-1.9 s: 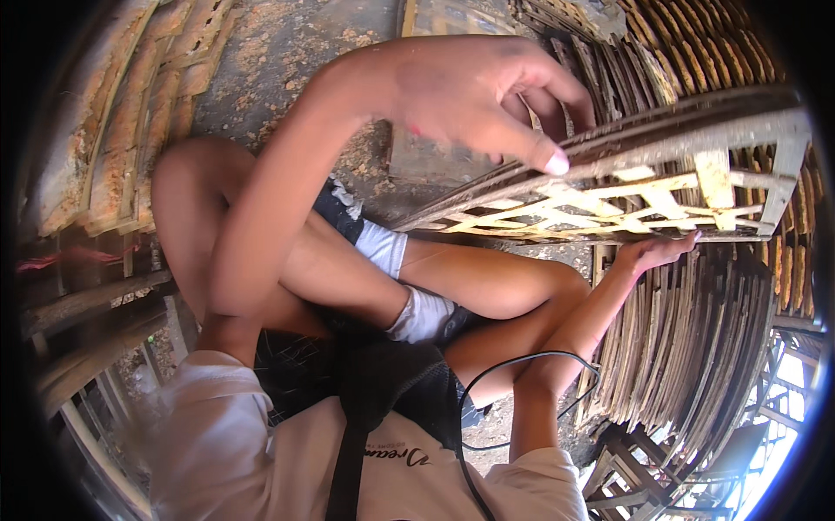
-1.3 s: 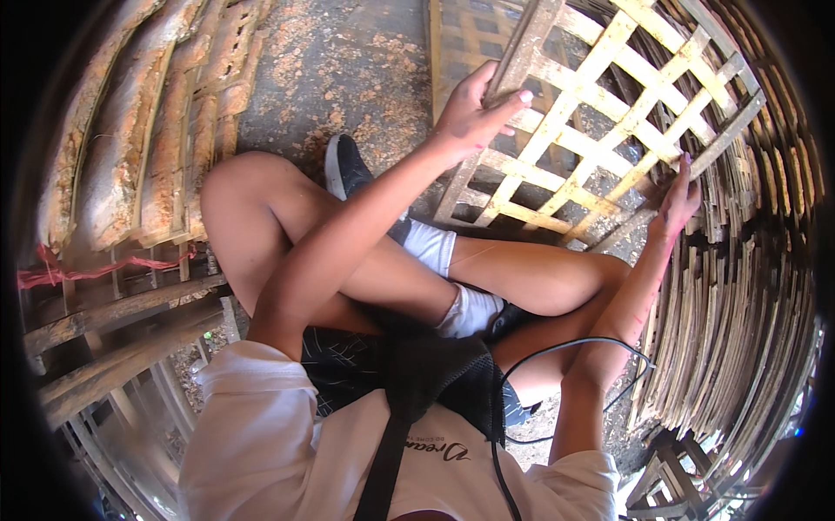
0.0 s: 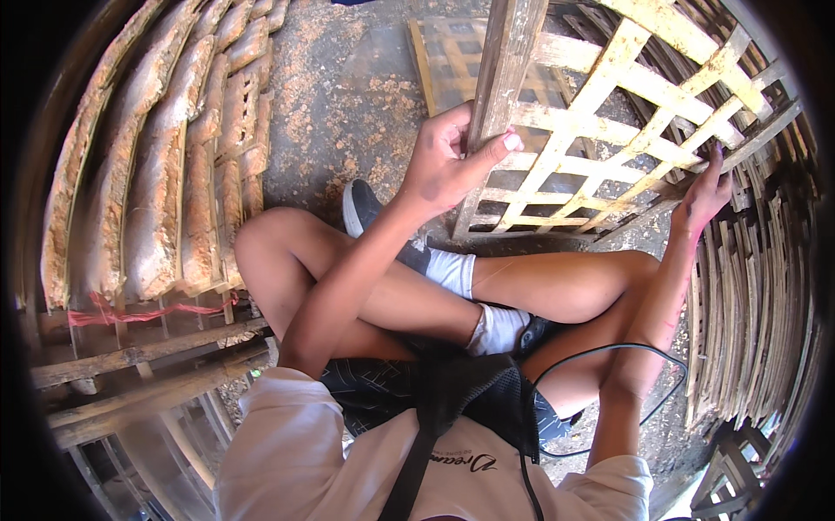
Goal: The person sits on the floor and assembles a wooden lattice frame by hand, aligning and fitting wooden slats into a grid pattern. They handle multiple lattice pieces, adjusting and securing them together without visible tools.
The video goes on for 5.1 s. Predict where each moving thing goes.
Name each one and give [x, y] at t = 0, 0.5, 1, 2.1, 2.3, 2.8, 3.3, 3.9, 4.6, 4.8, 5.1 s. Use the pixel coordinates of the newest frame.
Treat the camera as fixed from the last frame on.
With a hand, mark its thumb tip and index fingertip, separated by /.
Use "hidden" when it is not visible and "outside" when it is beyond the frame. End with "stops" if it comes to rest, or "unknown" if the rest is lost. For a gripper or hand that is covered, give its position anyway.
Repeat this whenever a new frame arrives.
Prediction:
wooden lattice frame: [613, 128] [604, 132] [613, 159] [602, 146] [622, 138] [622, 138] [625, 142] [617, 135] [622, 136] [627, 142] [626, 143]
left hand: [511, 145]/[511, 131] [509, 132]/[490, 78] [501, 166]/[483, 86] [497, 199]/[490, 124] [508, 192]/[496, 118] [498, 186]/[473, 107] [499, 196]/[491, 117] [500, 164]/[513, 127] [497, 176]/[492, 118] [499, 189]/[502, 129] [499, 193]/[506, 132]
right hand: [715, 147]/[712, 143] [716, 149]/[713, 144] [715, 166]/[760, 186] [512, 208]/[516, 170] [533, 190]/[537, 156] [530, 186]/[514, 154] [540, 179]/[535, 164] [558, 228]/[566, 220] [542, 189]/[537, 153] [529, 186]/[520, 155] [534, 185]/[524, 156]

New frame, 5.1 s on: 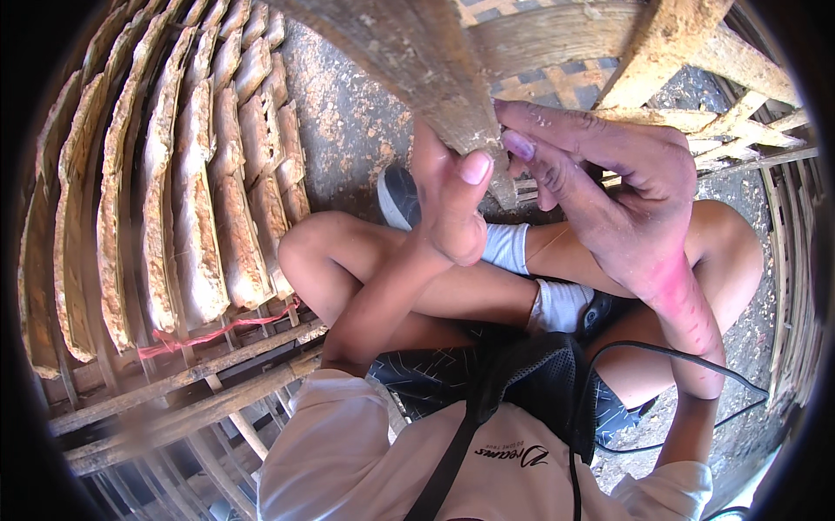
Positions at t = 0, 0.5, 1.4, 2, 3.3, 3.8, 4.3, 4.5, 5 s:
wooden lattice frame: [650, 55] [657, 60] [627, 51] [626, 57] [616, 54] [625, 55] [619, 51] [621, 47] [641, 47]
left hand: [485, 165]/[491, 82] [479, 174]/[489, 86] [472, 141]/[494, 91] [471, 148]/[453, 81] [470, 142]/[460, 73] [472, 152]/[477, 87] [477, 139]/[469, 76] [476, 139]/[469, 73] [477, 150]/[472, 73]
right hand: [532, 143]/[505, 109] [529, 140]/[515, 114] [578, 174]/[578, 156] [511, 156]/[495, 135] [521, 161]/[517, 149] [509, 149]/[493, 133] [517, 149]/[524, 153] [527, 149]/[546, 153] [522, 138]/[532, 96]

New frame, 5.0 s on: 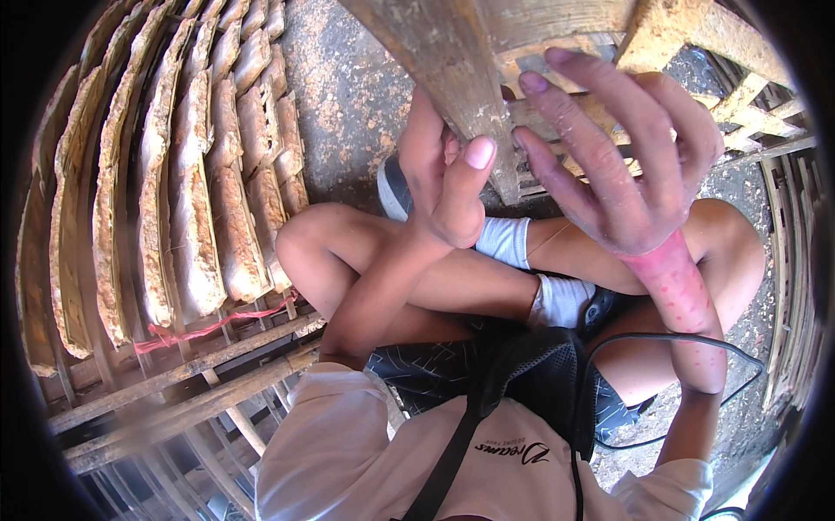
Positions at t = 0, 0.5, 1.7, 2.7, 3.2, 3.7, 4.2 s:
wooden lattice frame: [652, 42] [649, 38] [631, 33] [619, 33] [630, 39] [625, 36] [610, 38]
left hand: [483, 141]/[478, 62] [487, 150]/[488, 69] [488, 132]/[486, 62] [505, 131]/[496, 89] [517, 128]/[501, 101] [518, 127]/[511, 104] [509, 111]/[498, 78]
right hand: [529, 130]/[541, 87] [528, 122]/[538, 90] [552, 143]/[554, 126] [541, 147]/[536, 117] [548, 150]/[554, 136] [542, 155]/[555, 140] [532, 155]/[547, 139]

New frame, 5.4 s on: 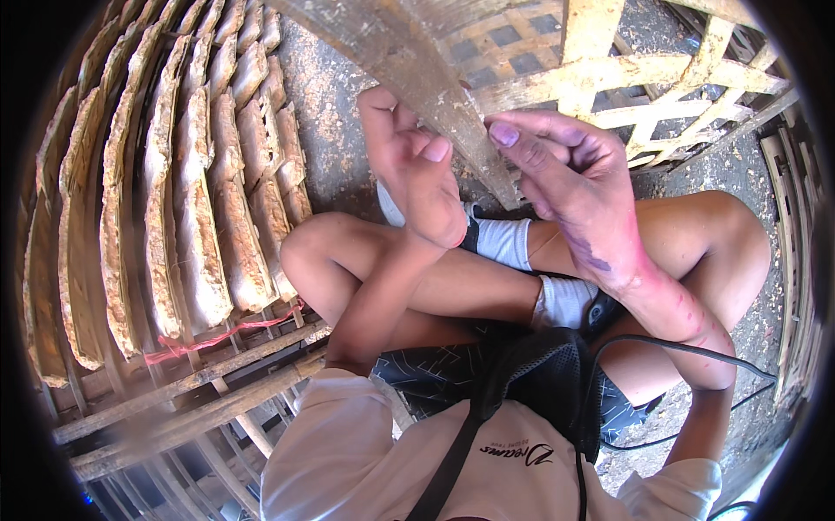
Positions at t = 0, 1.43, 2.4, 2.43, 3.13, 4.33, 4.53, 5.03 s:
wooden lattice frame: [590, 36] [604, 69] [607, 50] [610, 47] [630, 52] [613, 36] [612, 35] [606, 33]
left hand: [442, 148]/[394, 55] [449, 172]/[443, 93] [453, 166]/[481, 102] [452, 165]/[478, 98] [456, 167]/[493, 107] [455, 150]/[484, 89] [456, 152]/[475, 82] [455, 149]/[469, 85]
right hand: [503, 137]/[485, 122] [507, 154]/[488, 160] [522, 194]/[533, 182] [516, 189]/[527, 177] [510, 158]/[498, 144] [512, 160]/[513, 149] [509, 155]/[501, 128] [507, 142]/[495, 135]

